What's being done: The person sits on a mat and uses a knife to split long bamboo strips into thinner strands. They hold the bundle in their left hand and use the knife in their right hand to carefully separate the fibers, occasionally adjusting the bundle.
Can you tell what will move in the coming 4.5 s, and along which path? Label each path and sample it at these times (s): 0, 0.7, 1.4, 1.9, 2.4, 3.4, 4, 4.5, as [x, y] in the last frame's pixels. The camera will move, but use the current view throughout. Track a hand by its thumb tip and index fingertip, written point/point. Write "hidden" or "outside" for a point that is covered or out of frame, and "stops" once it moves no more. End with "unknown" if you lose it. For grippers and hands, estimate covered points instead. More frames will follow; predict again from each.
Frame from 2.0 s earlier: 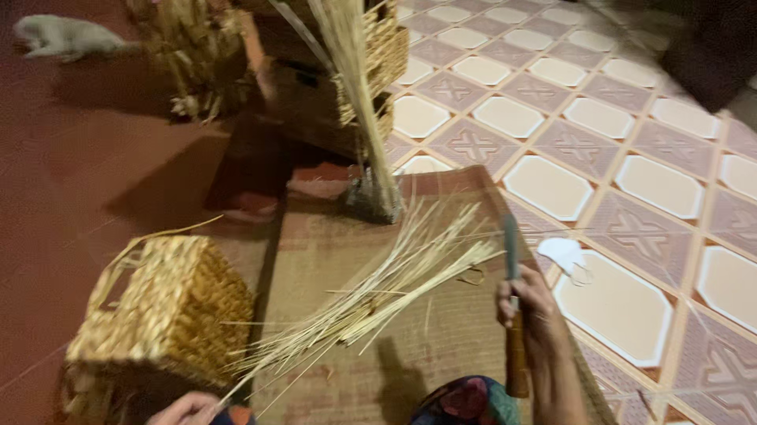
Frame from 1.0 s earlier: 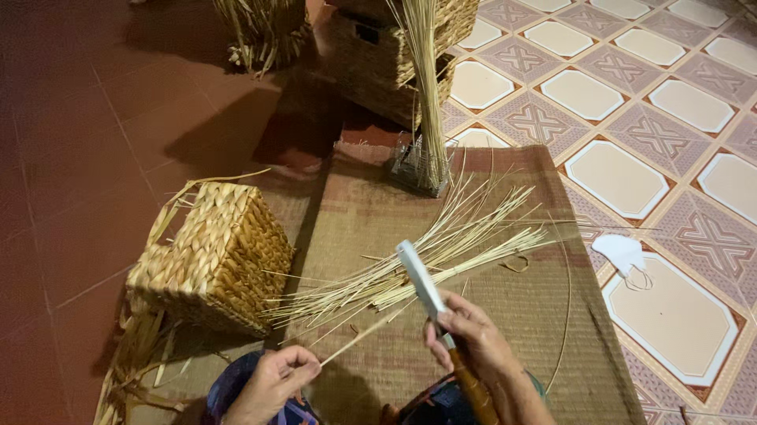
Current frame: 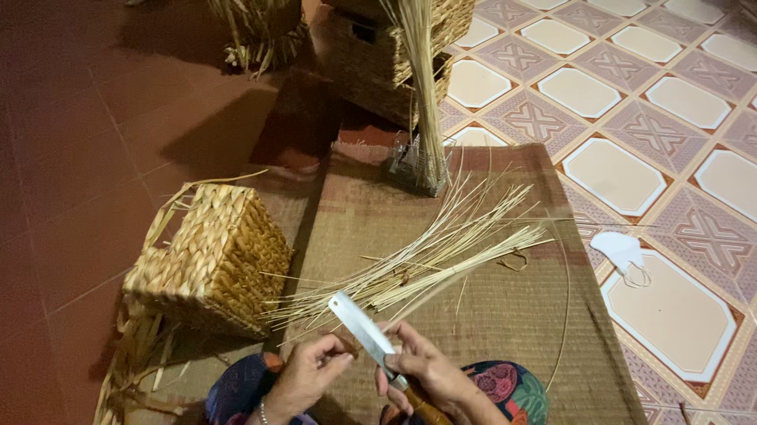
knife with wooden handle: [394, 374] [517, 332] [455, 350] [492, 338] [459, 338] [442, 350] [454, 338] [483, 330]
long thin bamboo strip: [378, 335] [375, 329] [258, 325] [370, 316] [405, 319] [404, 342] [381, 322] [405, 318]
left hand: [349, 359]/[349, 360] [340, 353]/[342, 353] [417, 328]/[413, 323] [365, 328]/[371, 317] [371, 342]/[375, 336] [368, 360]/[374, 358] [355, 347]/[361, 342] [330, 354]/[338, 351]
right hand: [391, 352]/[379, 333] [511, 305]/[492, 285] [460, 337]/[443, 305] [488, 321]/[478, 285] [454, 319]/[443, 298] [444, 331]/[432, 329] [452, 324]/[436, 299] [478, 310]/[465, 287]

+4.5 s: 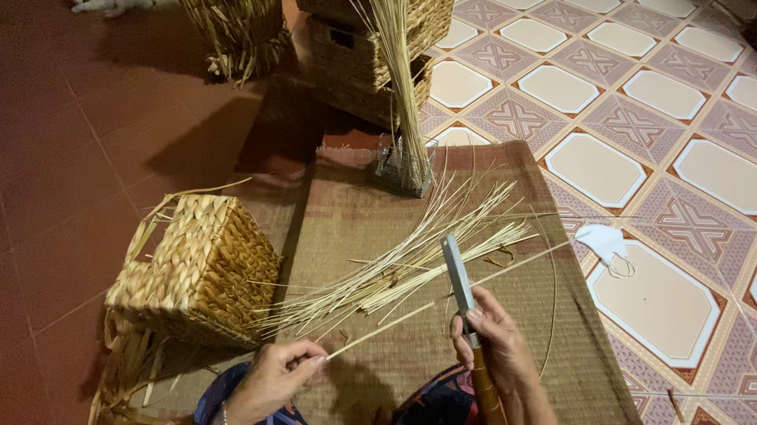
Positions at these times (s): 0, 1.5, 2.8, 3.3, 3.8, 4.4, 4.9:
knife with wooden handle: [471, 331] [489, 320] [435, 341] [470, 320] [534, 323] [567, 357] [556, 329]
long thin bamboo strip: [396, 322] [382, 327] [396, 320] [409, 328] [499, 285] [557, 286] [546, 286]
left hand: [322, 361]/[330, 357] [280, 370]/[283, 365] [324, 357]/[326, 356] [321, 342]/[324, 336] [387, 258]/[395, 247] [348, 274]/[352, 273] [348, 263]/[348, 262]
right hand: [464, 312]/[453, 289] [490, 299]/[477, 269] [433, 319]/[430, 308] [448, 313]/[462, 279] [509, 319]/[517, 306] [554, 340]/[568, 345] [556, 310]/[563, 304]

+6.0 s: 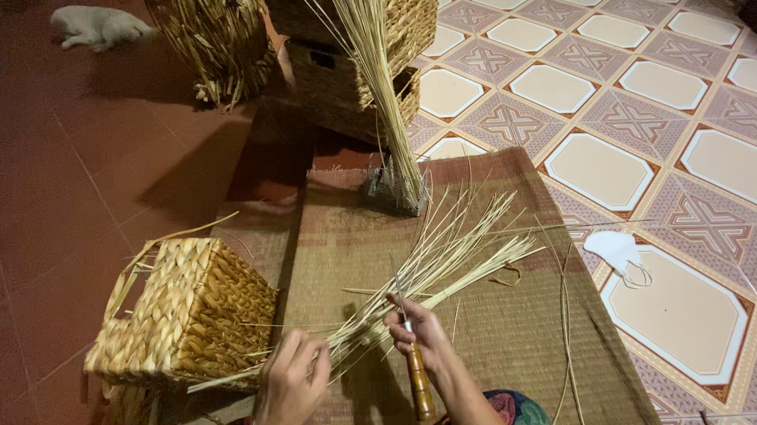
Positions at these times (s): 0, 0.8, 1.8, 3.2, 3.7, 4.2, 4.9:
knife with wooden handle: [410, 336] [394, 334] [380, 367] [252, 416] [311, 398] [451, 351] [453, 339]
long thin bamboo strip: [349, 335] [327, 360] [97, 302] [222, 398] [276, 392] [344, 360] [226, 365]
left hand: [319, 353]/[319, 348] [226, 409]/[219, 401] [180, 257]/[182, 254] outside [237, 416]/[243, 401] [241, 380]/[244, 377] [266, 350]/[274, 341]
right hand: [403, 299]/[389, 297] [386, 299]/[378, 280] [368, 356]/[362, 308] [240, 397]/[236, 383] [302, 375]/[300, 364] [441, 318]/[435, 309] [417, 338]/[430, 300]

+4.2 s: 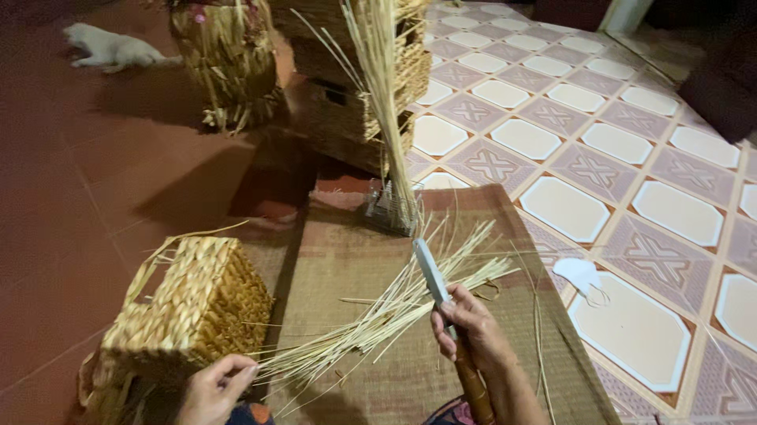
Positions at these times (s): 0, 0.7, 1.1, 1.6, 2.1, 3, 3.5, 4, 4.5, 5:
knife with wooden handle: [453, 331] [455, 319] [424, 325] [434, 338] [634, 354] [578, 371] [470, 311] [431, 326] [439, 329] [445, 329]
long thin bamboo strip: [361, 336] [259, 336] [250, 323] [464, 323] [604, 366] [554, 364] stops
long thin bamboo strip: hidden hidden hidden hidden hidden hidden hidden [354, 309] [376, 283] [342, 262]
left hand: [251, 369]/[252, 368] [286, 332]/[293, 325] [310, 329]/[326, 320] [330, 325]/[345, 310] [362, 338]/[370, 315] [355, 316]/[354, 318] [355, 304]/[354, 307] [347, 307]/[344, 305] [353, 296]/[353, 300] [299, 282]/[297, 277]
right hand: [445, 302]/[439, 297] [425, 318]/[434, 289] [397, 327]/[398, 304] [421, 340]/[422, 337] [620, 349]/[628, 354] [569, 343]/[579, 344] [478, 289]/[471, 284] [432, 301]/[427, 296] [443, 303]/[438, 298] [449, 304]/[444, 297]

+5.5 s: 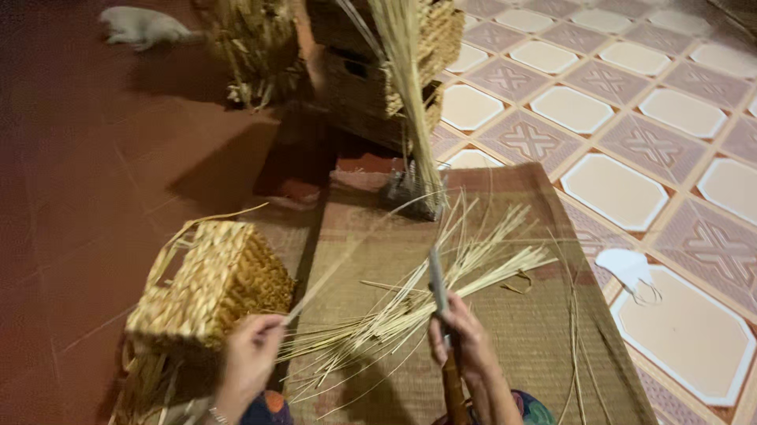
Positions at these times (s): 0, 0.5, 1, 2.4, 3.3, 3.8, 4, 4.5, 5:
knife with wooden handle: [446, 334] [352, 394] [405, 404] [532, 359] [383, 403] [458, 371] outside [385, 412] [419, 385]
long thin bamboo strip: [331, 269] [359, 340] [375, 367] [377, 352] [365, 361] [375, 343] [362, 372] [358, 376] [386, 343]
left hand: [281, 328]/[283, 319] [326, 368]/[328, 363] [285, 408]/[289, 399] [250, 385]/[247, 382] [336, 378]/[345, 369] [300, 390]/[310, 381] [334, 379]/[340, 372] [333, 385]/[336, 384] [251, 392]/[254, 387]
right hand: [442, 311]/[429, 291] [348, 376]/[342, 358] [398, 370]/[397, 357] [528, 318]/[524, 305] [381, 383]/[376, 358] [452, 364]/[441, 329] [375, 411]/[367, 377] [382, 395]/[378, 376] [413, 358]/[412, 343]

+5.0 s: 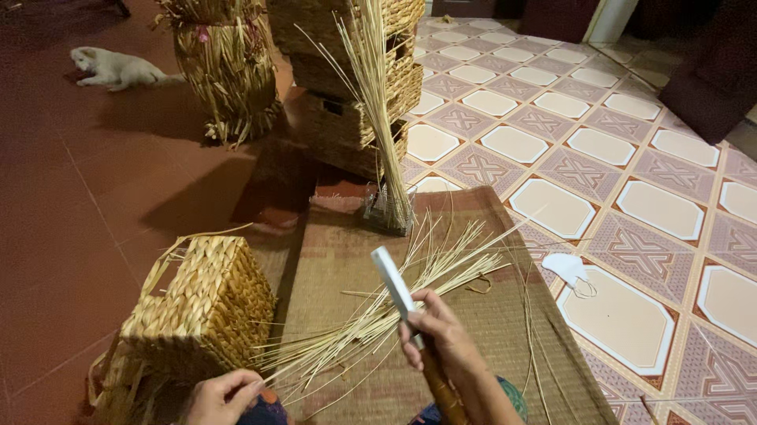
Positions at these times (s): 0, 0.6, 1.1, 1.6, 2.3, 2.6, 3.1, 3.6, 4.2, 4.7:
knife with wooden handle: [416, 334] [418, 336] [412, 330] [463, 317] [419, 336] [394, 349] [415, 339] [419, 340] [405, 340] [487, 296]
long thin bamboo strip: [384, 316] [375, 321] [381, 312] [388, 312] [351, 277] [372, 317] [379, 312] [382, 325] [368, 332] [377, 311]
left hand: [262, 379]/[263, 376] [311, 356]/[315, 356] [295, 364]/[297, 356] [269, 364]/[275, 359] [311, 336]/[318, 323] [345, 337]/[348, 323] [336, 345]/[339, 345] [332, 360]/[335, 361] [319, 368]/[324, 366] [246, 381]/[253, 377]
right hand: [410, 312]/[408, 303] [413, 310]/[411, 301] [410, 308]/[410, 300] [457, 285]/[455, 279] [415, 321]/[404, 297] [392, 332]/[380, 311] [412, 321]/[399, 296] [411, 317]/[407, 307] [401, 321]/[396, 309] [488, 281]/[477, 269]

